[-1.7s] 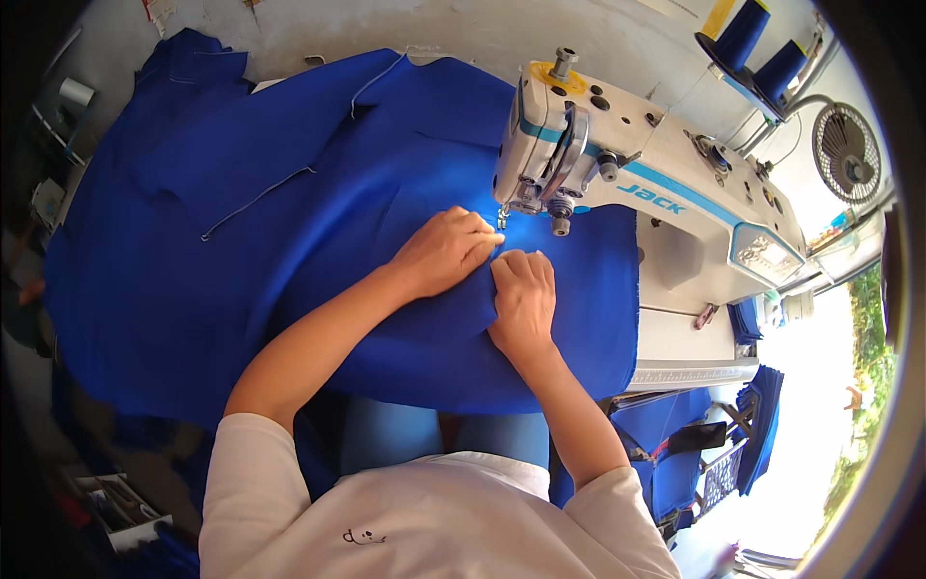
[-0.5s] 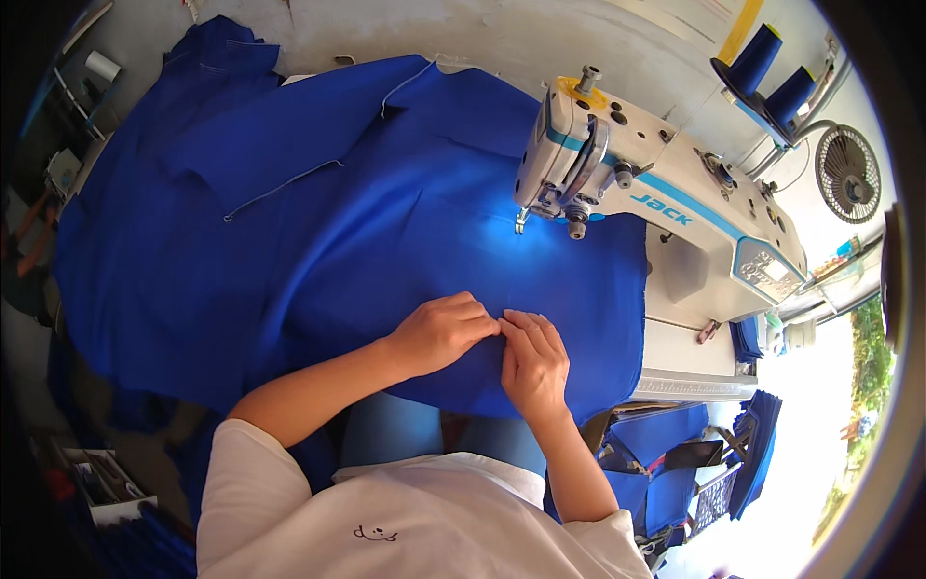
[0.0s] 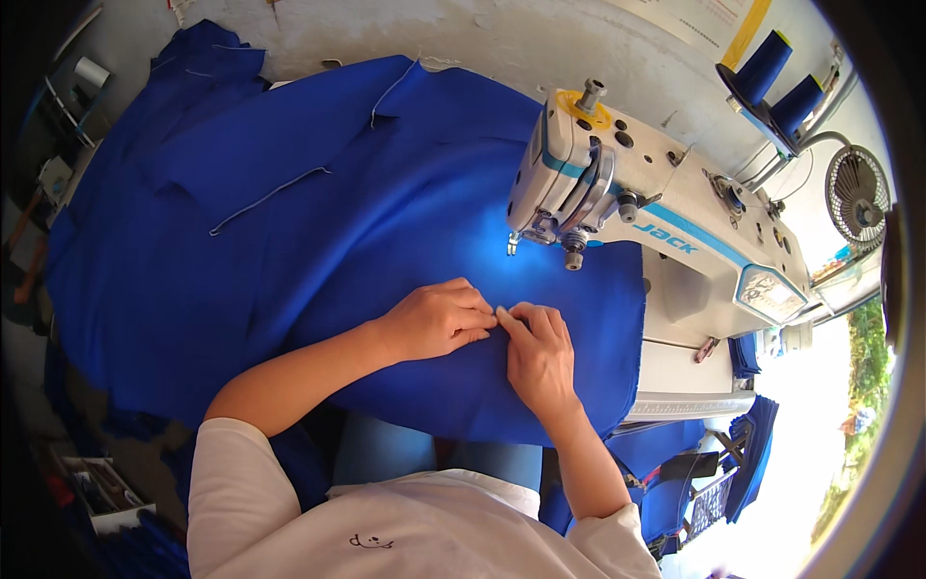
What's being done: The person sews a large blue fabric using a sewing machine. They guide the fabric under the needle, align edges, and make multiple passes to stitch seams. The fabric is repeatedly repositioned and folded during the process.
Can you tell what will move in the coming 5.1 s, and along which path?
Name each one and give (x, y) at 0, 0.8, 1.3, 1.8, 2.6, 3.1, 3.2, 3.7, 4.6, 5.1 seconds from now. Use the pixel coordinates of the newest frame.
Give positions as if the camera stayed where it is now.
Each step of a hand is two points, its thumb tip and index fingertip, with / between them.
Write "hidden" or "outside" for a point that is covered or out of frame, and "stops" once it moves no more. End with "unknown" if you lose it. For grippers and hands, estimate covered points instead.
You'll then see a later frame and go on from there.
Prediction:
large blue fabric panel: (405, 253) (413, 230) (410, 235) (399, 237) (410, 338) (410, 321) (409, 321) (406, 308) (411, 276) (410, 278)
left hand: (482, 335)/(492, 322) (496, 253)/(492, 248) (506, 308)/(509, 277) (509, 296)/(506, 258) (366, 270)/(342, 226) (477, 265)/(482, 247) (483, 277)/(491, 260) (492, 331)/(509, 311) (489, 302)/(498, 290) (494, 258)/(488, 251)
right hand: (516, 333)/(505, 310) (504, 257)/(505, 251) (583, 267)/(583, 265) (496, 388)/(498, 385) (603, 445)/(608, 433) (526, 315)/(518, 275) (522, 317)/(517, 284) (519, 331)/(515, 318) (521, 300)/(513, 282) (506, 255)/(510, 260)

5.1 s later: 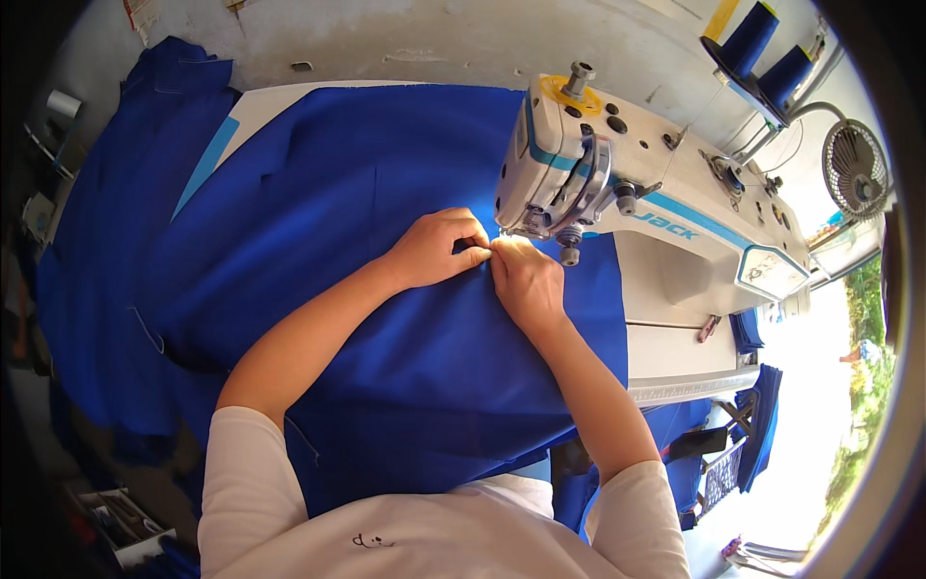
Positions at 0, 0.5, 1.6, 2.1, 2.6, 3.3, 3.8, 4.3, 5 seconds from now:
large blue fabric panel: (398, 282) (398, 292) (427, 314) (453, 336) (460, 329) (448, 330) (449, 315) (453, 321) (462, 301)
left hand: (482, 253)/(476, 247) (461, 272)/(474, 264) (481, 283)/(499, 259) (473, 312)/(462, 262) (473, 336)/(484, 326) (461, 305)/(468, 299) (466, 335)/(479, 329) (482, 343)/(494, 325) (487, 275)/(495, 262)
right hand: (495, 250)/(499, 255) (522, 392)/(524, 367) (612, 298)/(603, 296) (531, 424)/(512, 427) (505, 346)/(508, 341) (471, 326)/(475, 298) (509, 298)/(512, 281) (568, 275)/(571, 272) (568, 225)/(571, 218)

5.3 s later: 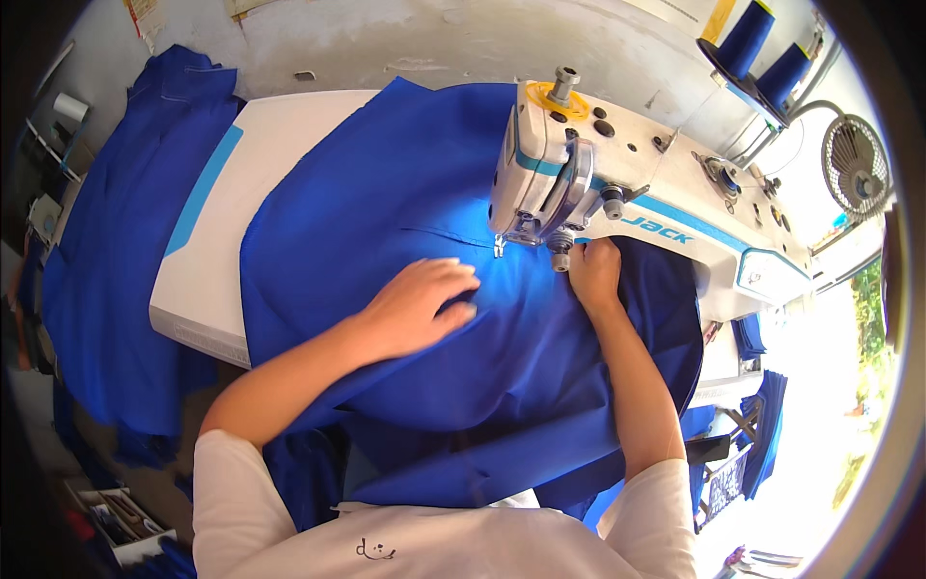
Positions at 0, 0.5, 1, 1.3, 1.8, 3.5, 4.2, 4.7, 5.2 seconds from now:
large blue fabric panel: (463, 311) (435, 298) (407, 267) (433, 300) (429, 330) (423, 304) (443, 281) (429, 296) (425, 291)
left hand: (464, 321)/(474, 281) (314, 282)/(320, 231) (320, 142)/(316, 123) (427, 190)/(426, 192) (316, 492)/(308, 491) (307, 323)/(297, 288) (374, 218)/(380, 190) (443, 361)/(447, 345) (438, 363)/(441, 350)
right hand: (574, 235)/(577, 228) (538, 336)/(535, 298) (525, 322)/(517, 286) (527, 295)/(523, 265) (526, 235)/(521, 219) (565, 247)/(578, 228) (650, 287)/(656, 277) (625, 498)/(640, 490) (630, 506)/(632, 501)

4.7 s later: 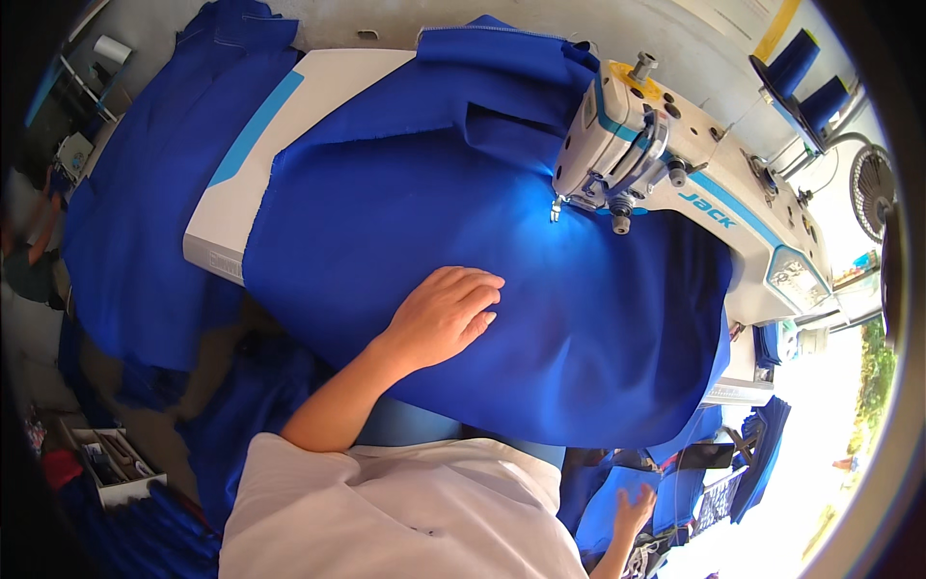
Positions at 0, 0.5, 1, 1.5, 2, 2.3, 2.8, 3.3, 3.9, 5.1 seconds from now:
large blue fabric panel: (477, 253) (475, 248) (468, 233) (468, 233) (468, 233) (468, 233) (483, 224) (493, 237) stops
small blue fabric pocket piece: (615, 507) (608, 500) (466, 321) (454, 339) (440, 278) (446, 272) (468, 236) (489, 264) stops
left hand: (487, 316)/(494, 300) (482, 317)/(487, 304) (470, 263)/(472, 232) (422, 291)/(428, 280) (490, 205)/(486, 205) (504, 209)/(501, 204) (519, 217)/(527, 190) (538, 263)/(556, 236) (545, 250)/(556, 234) (527, 321)/(540, 314)
right hand: (626, 491)/(642, 485) (627, 503)/(630, 498) (487, 322)/(492, 317) (497, 313)/(503, 290) (504, 281)/(513, 290) (507, 274)/(515, 287) (629, 244)/(640, 249) (654, 298)/(657, 304) (560, 294)/(561, 280) (552, 306)/(545, 299)

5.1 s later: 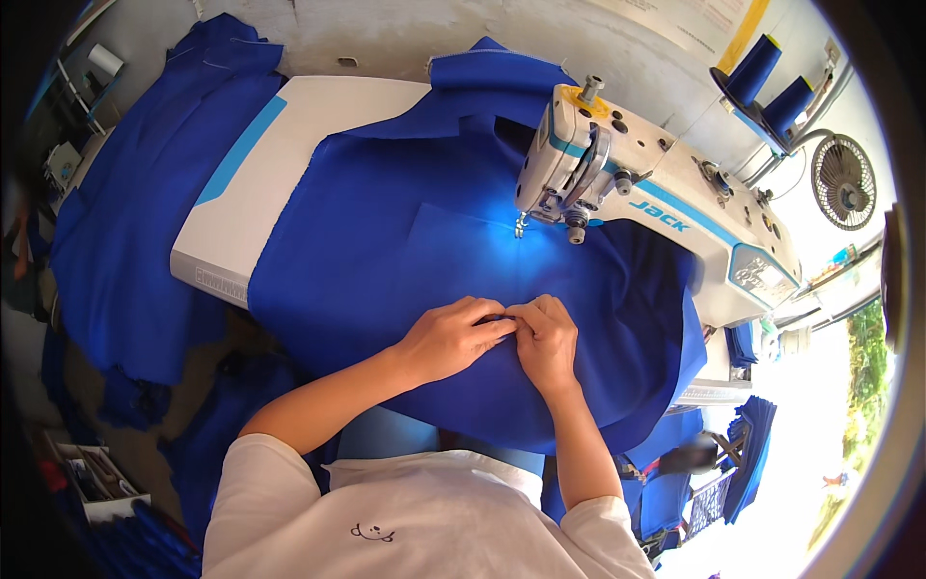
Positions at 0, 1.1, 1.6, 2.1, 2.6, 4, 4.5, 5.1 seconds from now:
large blue fabric panel: (463, 261) (455, 228) (452, 215) (443, 222) (438, 219) (418, 245) (380, 270) (408, 245)
small blue fabric pocket piece: (460, 275) (455, 219) (466, 194) (457, 208) (444, 208) (460, 249) (481, 278) (463, 256)
left hand: (495, 332)/(507, 325) (496, 276)/(502, 265) (498, 240)/(498, 230) (509, 290)/(509, 261) (488, 254)/(501, 246) (289, 188)/(279, 181) (334, 339)/(342, 323) (489, 251)/(497, 239)
right hand: (519, 318)/(512, 311) (525, 273)/(519, 265) (512, 241)/(512, 238) (605, 236)/(611, 229) (517, 307)/(515, 294) (525, 365)/(527, 363) (563, 309)/(566, 312) (546, 298)/(536, 252)

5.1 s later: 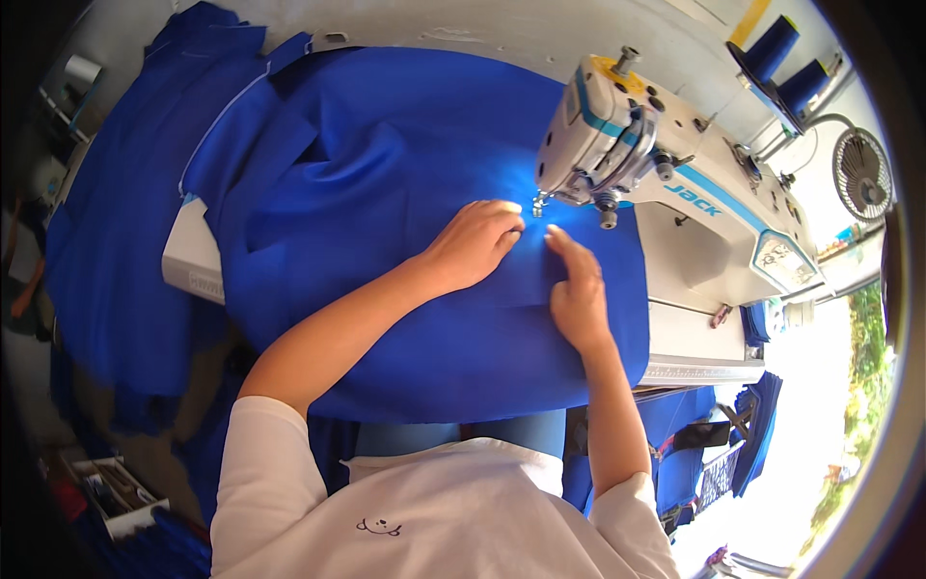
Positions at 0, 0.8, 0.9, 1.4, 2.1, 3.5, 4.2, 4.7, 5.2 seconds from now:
large blue fabric panel: (420, 232) (418, 220) (421, 220) (418, 222) (428, 209) (444, 207) (441, 220) (412, 260) (426, 266)
small blue fabric pocket piece: (477, 239) (469, 230) (468, 233) (462, 239) (475, 187) (477, 180) (469, 214) (485, 211) (481, 239)
left hand: (505, 233)/(513, 219) (516, 282)/(527, 274) (514, 286)/(523, 281) (509, 306)/(518, 292) (523, 230)/(510, 226) (534, 255)/(530, 221) (277, 188)/(268, 186) (460, 298)/(472, 268) (500, 286)/(517, 271)
right hand: (566, 281)/(555, 233) (543, 277)/(539, 267) (541, 272)/(537, 269) (542, 301)/(532, 281) (543, 244)/(536, 234) (476, 344)/(476, 320) (545, 334)/(543, 330) (539, 395)/(547, 376) (584, 345)/(589, 314)

